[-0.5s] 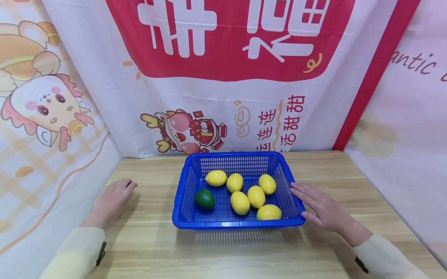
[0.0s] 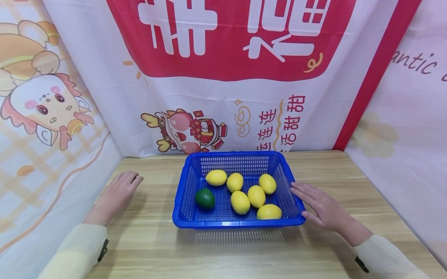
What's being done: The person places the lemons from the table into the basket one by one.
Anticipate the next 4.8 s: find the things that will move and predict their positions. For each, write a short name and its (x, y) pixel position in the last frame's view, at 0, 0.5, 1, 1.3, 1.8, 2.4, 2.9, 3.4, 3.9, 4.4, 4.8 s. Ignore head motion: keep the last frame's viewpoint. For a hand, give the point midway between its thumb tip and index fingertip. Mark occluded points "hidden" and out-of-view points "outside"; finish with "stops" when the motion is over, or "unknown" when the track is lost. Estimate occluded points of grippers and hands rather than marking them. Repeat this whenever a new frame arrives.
dark green lemon: hidden (139, 175) (147, 170) (154, 168) (166, 166) hidden hidden hidden hidden hidden hidden
left hand: (134, 181) (139, 177) (150, 172) (156, 169) (171, 167) (187, 170) (202, 174) (214, 181) (222, 187) (227, 192) (227, 196)

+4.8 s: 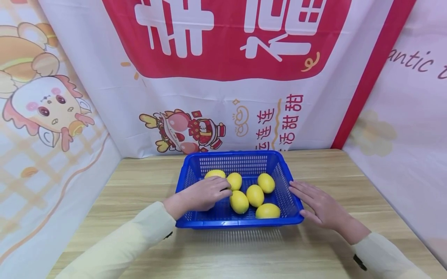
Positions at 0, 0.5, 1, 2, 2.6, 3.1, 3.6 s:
left hand: (225, 196) (225, 199) (224, 199) (219, 196) (214, 194) (206, 191) (195, 184)
right hand: (289, 199) (288, 199) (288, 199) (288, 200) (289, 200) (292, 193) (296, 185)

